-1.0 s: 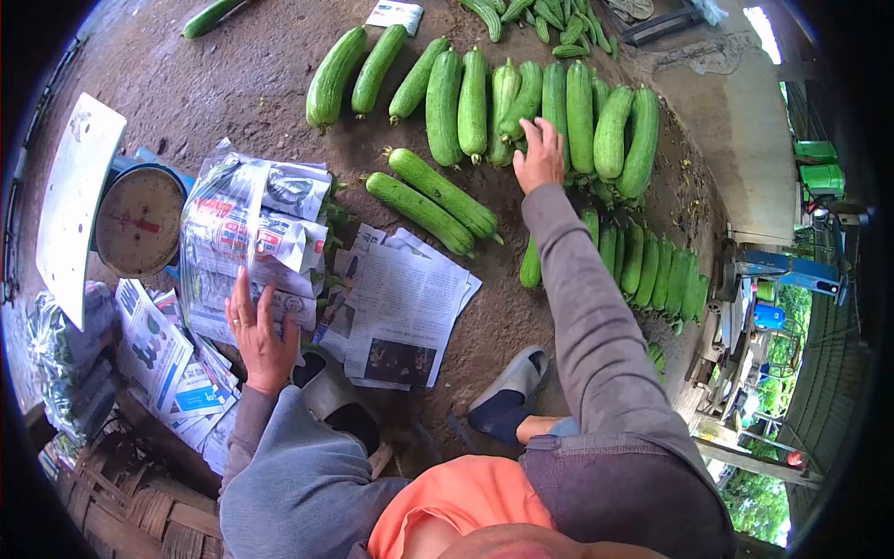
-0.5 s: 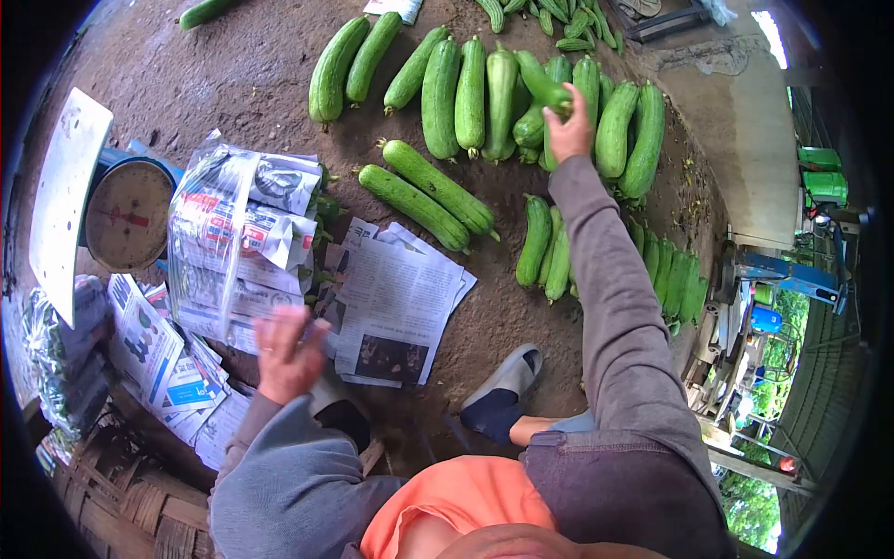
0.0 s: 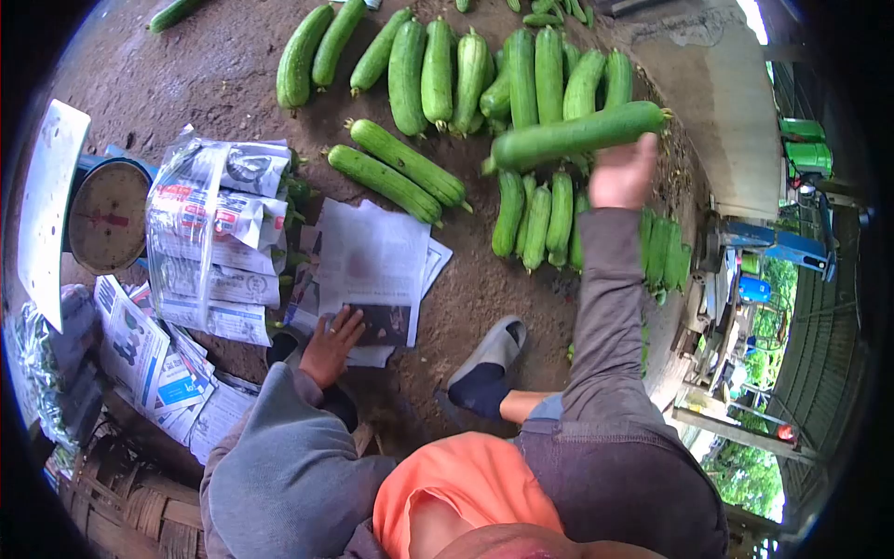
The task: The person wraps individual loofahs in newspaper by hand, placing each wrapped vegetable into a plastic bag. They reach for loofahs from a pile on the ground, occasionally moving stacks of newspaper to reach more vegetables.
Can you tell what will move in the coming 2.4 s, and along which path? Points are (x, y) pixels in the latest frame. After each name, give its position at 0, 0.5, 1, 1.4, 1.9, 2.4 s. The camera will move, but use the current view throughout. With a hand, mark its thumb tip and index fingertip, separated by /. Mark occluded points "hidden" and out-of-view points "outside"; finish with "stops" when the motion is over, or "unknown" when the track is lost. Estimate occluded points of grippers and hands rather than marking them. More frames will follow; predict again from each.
long green loofah: (576, 137) (364, 275) (374, 289) (374, 289) (371, 270) hidden
newspaper sheet with dark photo: (372, 271) (368, 262) (370, 264) (369, 262) (370, 253) (369, 241)
left hand: (342, 359)/(361, 324) (342, 351)/(360, 323) (344, 345)/(352, 327) (347, 343)/(350, 329) (346, 281)/(346, 274) (348, 298)/(348, 280)
right hand: (622, 132)/(620, 113) (366, 290)/(349, 257) (390, 342)/(381, 330) (399, 332)/(396, 328) (400, 301)/(394, 294) (374, 282)/(360, 258)

